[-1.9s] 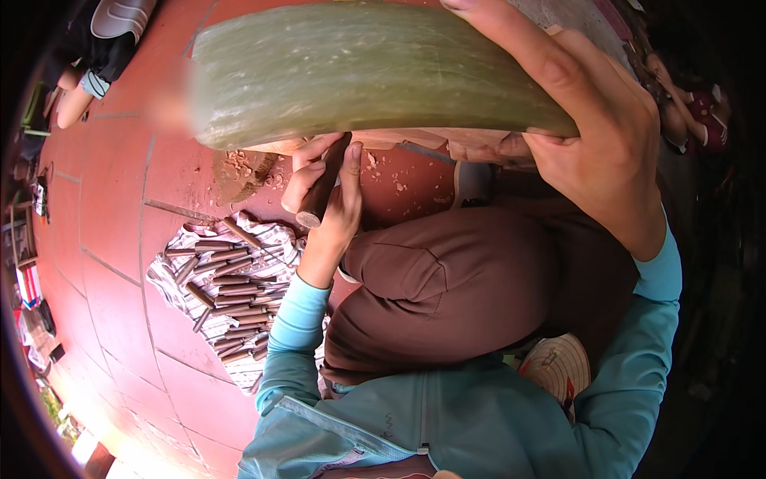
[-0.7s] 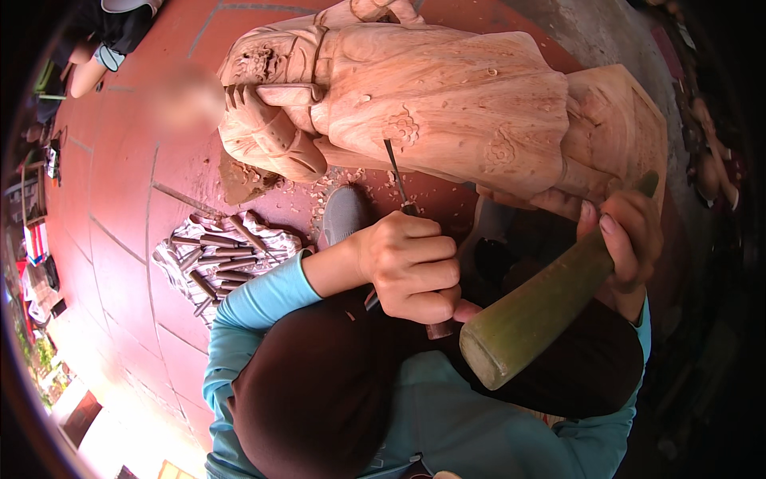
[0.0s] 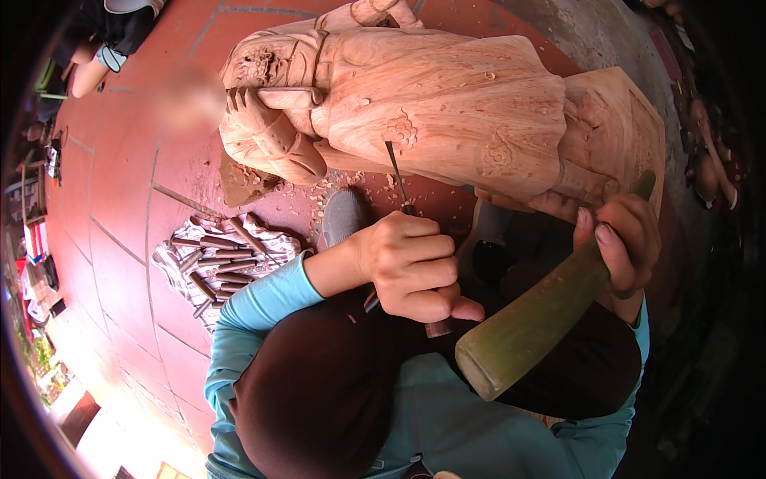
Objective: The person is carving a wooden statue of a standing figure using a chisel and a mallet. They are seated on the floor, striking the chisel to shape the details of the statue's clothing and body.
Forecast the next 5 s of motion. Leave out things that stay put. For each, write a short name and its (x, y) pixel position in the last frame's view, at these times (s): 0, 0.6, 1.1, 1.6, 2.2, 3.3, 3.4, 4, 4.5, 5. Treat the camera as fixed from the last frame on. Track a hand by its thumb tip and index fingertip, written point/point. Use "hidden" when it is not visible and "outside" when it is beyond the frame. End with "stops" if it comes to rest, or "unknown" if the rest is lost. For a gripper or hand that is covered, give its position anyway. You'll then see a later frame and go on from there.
green club mallet: (551, 305) (561, 326) (558, 310) (567, 323) (567, 319) (552, 308) (543, 290) (567, 132) (562, 133) (560, 132)
chisel with brown wooden handle: (414, 237) (414, 234) (414, 230) (408, 256) (413, 234) (364, 266) (332, 251) (295, 188) (302, 196) (303, 202)
left hand: (475, 307)/(431, 284) (469, 288)/(432, 274) (476, 265)/(432, 269) (465, 292)/(427, 292) (466, 280)/(428, 276) (422, 305)/(380, 285) (354, 305)/(322, 258) (278, 194)/(253, 192) (289, 200)/(259, 203) (293, 209)/(258, 214)
right hand: (581, 209)/(598, 227) (594, 226)/(581, 292) (594, 214)/(583, 268) (603, 218)/(608, 271) (597, 219)/(602, 272) (587, 206)/(579, 248) (580, 203)/(588, 213) (543, 135)/(549, 119) (538, 134)/(544, 121) (535, 136)/(540, 120)

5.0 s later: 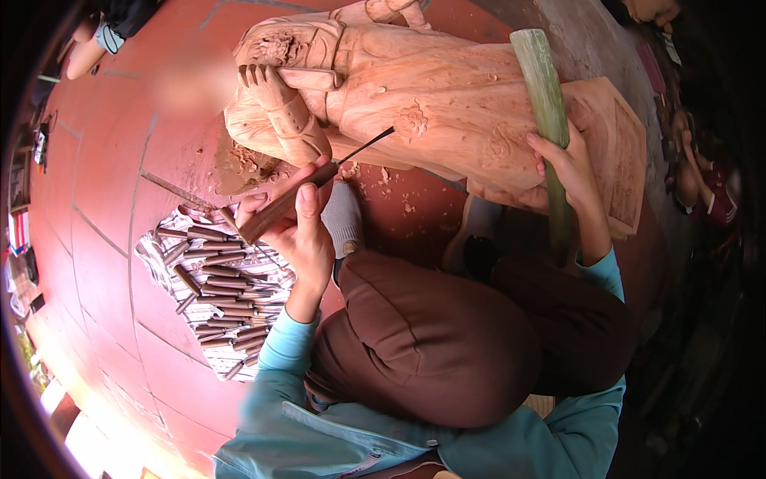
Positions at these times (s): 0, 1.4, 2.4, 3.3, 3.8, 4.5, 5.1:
chisel with brown wooden handle: (314, 182) (327, 193) (314, 178) (312, 162) (315, 158) (312, 157) (313, 165)
left hand: (304, 187)/(266, 192) (321, 205)/(276, 215) (299, 181)/(267, 184) (306, 159)/(253, 157) (299, 153)/(274, 160) (294, 154)/(270, 159) (282, 169)/(263, 170)

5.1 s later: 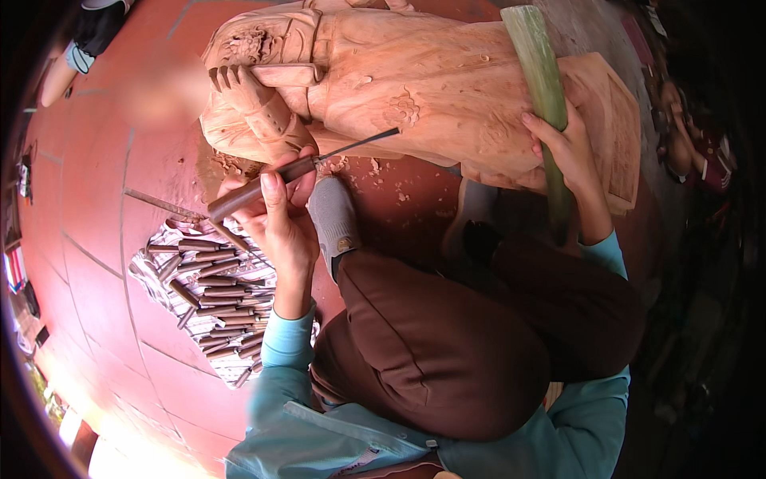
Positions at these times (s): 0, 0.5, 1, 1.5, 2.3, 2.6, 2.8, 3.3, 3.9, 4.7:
green club mallet: (549, 114) (550, 114) (548, 112) (551, 110) (550, 110) (550, 115) (552, 140) (548, 143) (552, 96) (541, 110)
chisel with brown wooden handle: (299, 168) (298, 169) (297, 151) (302, 169) (319, 190) (222, 419) hidden hidden hidden hidden
left hand: (266, 176)/(246, 179) (285, 166)/(251, 179) (279, 146)/(252, 150) (282, 171)/(259, 174) (260, 205)/(273, 189) outside outside outside (221, 296)/(220, 292) (222, 200)/(221, 191)
right hand: (526, 114)/(531, 102) (527, 115)/(531, 100) (524, 113)/(530, 101) (526, 110)/(531, 96) (525, 108)/(531, 97) (525, 110)/(529, 96) (523, 112)/(528, 99) (522, 109)/(518, 76) (531, 99)/(538, 100) (524, 133)/(530, 105)

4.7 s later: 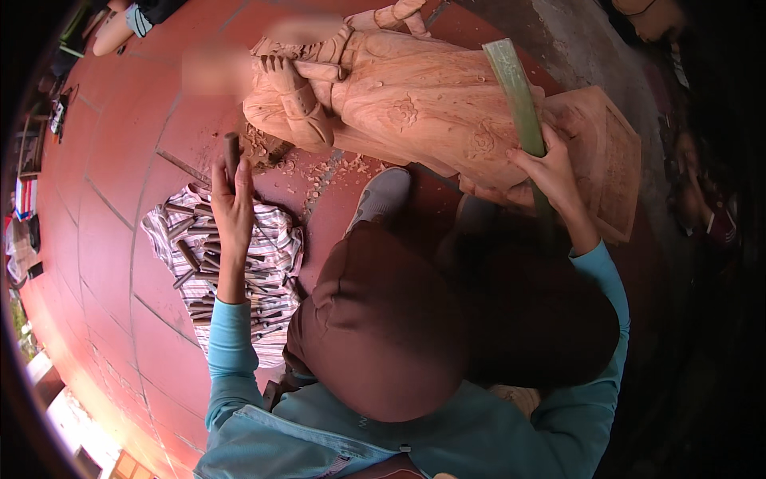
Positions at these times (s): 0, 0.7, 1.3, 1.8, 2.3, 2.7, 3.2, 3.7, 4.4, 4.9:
green club mallet: (528, 129) (550, 246) (542, 256) (542, 244) (543, 243) (548, 233) (557, 226) (569, 215) (606, 167) (617, 125)
long chisel with dark wooden handle: (232, 174) (436, 200) (426, 204) (427, 202) (425, 199) (427, 197) (442, 191) (452, 185) (476, 151) (485, 132)
left hand: (244, 164)/(245, 159) (460, 251)/(448, 240) (455, 252)/(437, 244) (456, 243)/(436, 239) (457, 241)/(434, 237) (462, 239)/(441, 235) (478, 230)/(462, 224) (492, 219)/(493, 212) (528, 168)/(513, 168) (539, 136)/(527, 134)
right hand: (510, 148)/(520, 126) (560, 203)/(553, 218) (546, 218)/(534, 245) (553, 209)/(530, 238) (555, 210)/(530, 239) (563, 201)/(542, 231) (574, 183)/(563, 209) (582, 161)/(581, 180) (582, 108)/(601, 113) (577, 76)/(593, 77)

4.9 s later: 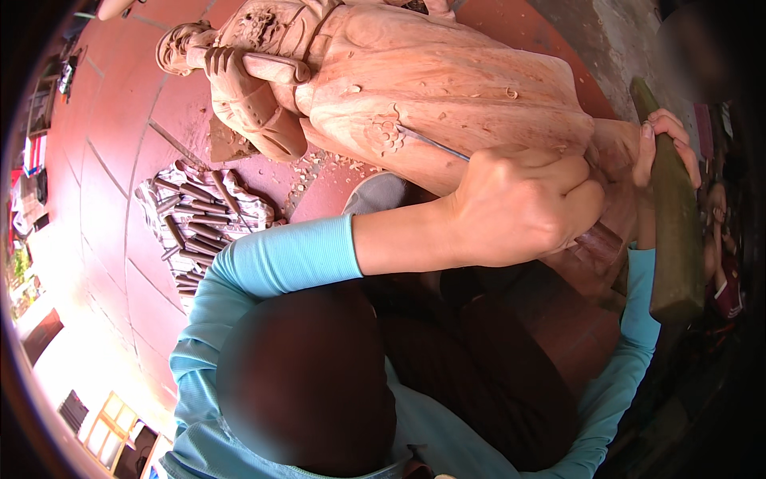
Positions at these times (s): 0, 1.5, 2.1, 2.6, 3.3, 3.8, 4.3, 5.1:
green club mallet: (674, 204) (616, 307) (615, 309) (615, 308) (615, 311) (609, 320) (590, 313) (584, 295)
long chisel with dark wooden handle: (500, 180) (476, 210) (484, 208) (471, 217) (476, 217) (463, 224) (444, 230) (441, 222)
left hand: (574, 204)/(558, 202) (537, 269)/(516, 258) (540, 269)/(533, 252) (543, 276)/(517, 269) (527, 275)/(521, 261) (516, 276)/(516, 274) (494, 291)/(472, 285) (486, 277)/(472, 273)
right hand: (643, 118)/(664, 131) (630, 218)/(648, 256) (632, 220)/(650, 256) (629, 220)/(645, 260) (629, 225)/(646, 263) (626, 234)/(643, 278) (629, 233)/(628, 271) (620, 229)/(610, 269)

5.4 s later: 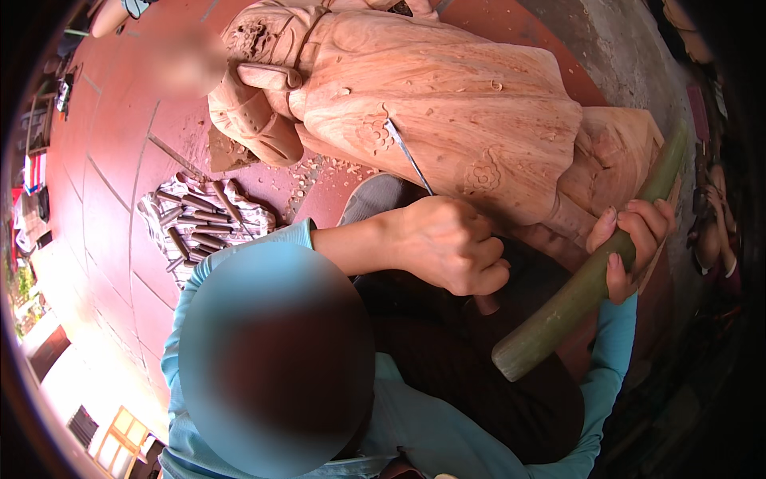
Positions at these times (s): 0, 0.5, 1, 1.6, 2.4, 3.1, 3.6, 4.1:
green club mallet: (592, 278) (598, 247) (629, 244) (618, 232) (635, 168) (649, 117) (674, 176) (657, 205)
long chisel with dark wooden handle: (440, 213) (464, 196) (475, 170) (489, 146) (483, 84) (456, 56) (498, 126) (495, 138)
left hand: (490, 262)/(473, 260) (521, 235)/(512, 232) (558, 235)/(550, 209) (570, 201)/(576, 156) (579, 85)/(566, 38) (536, 18)/outside (608, 160)/(601, 88) (600, 206)/(585, 139)
right hand: (617, 206)/(609, 248) (617, 175)/(623, 213) (638, 159)/(658, 170) (565, 244)/(588, 228) (605, 186)/(629, 149) (616, 137)/(631, 105) (618, 200)/(643, 176) (604, 228)/(626, 208)

